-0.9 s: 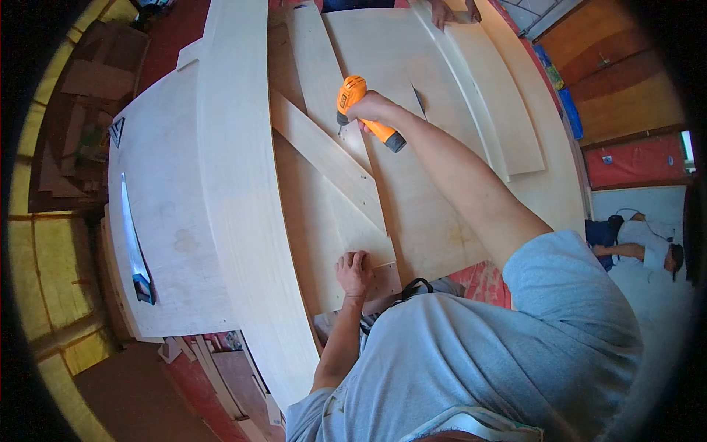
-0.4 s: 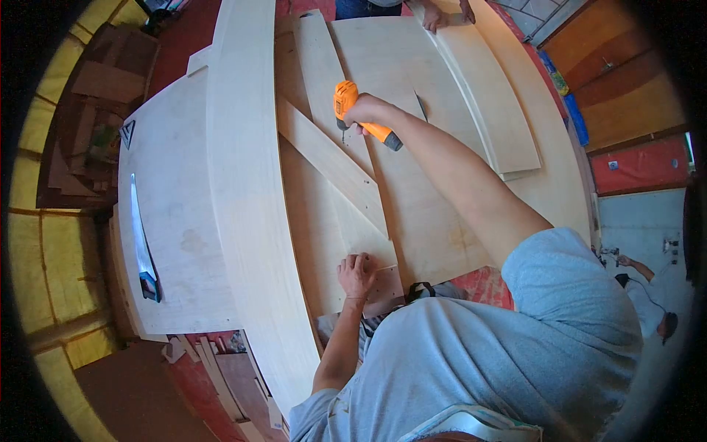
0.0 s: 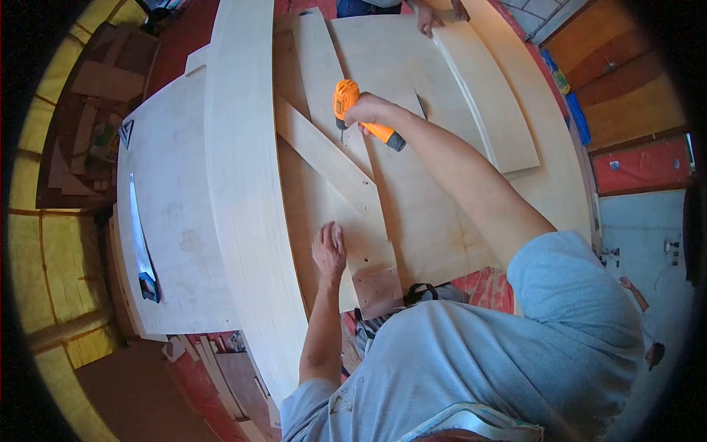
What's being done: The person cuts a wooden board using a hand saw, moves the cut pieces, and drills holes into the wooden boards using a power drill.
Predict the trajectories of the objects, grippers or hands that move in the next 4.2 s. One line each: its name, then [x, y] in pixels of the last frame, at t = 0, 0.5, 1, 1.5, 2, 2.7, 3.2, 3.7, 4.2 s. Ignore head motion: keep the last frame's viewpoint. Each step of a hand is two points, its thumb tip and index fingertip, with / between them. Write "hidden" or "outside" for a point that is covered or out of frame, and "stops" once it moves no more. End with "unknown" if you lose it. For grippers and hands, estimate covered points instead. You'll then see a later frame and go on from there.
orange cordless power drill: [360, 114] [365, 80] [334, 25] [328, 21] [323, 9] [318, 6] [323, 9] [322, 9] [318, 10]
left hand: [343, 231]/[336, 224] [331, 199]/[319, 190] [336, 196]/[319, 186] stops
right hand: [348, 123]/[351, 119] [349, 86]/[354, 86] [320, 26]/[326, 26] [315, 24]/[319, 22] [312, 15]/[316, 13] [310, 13]/[312, 12] [311, 13]/[314, 12] [311, 13]/[315, 11] [306, 15]/[310, 13]

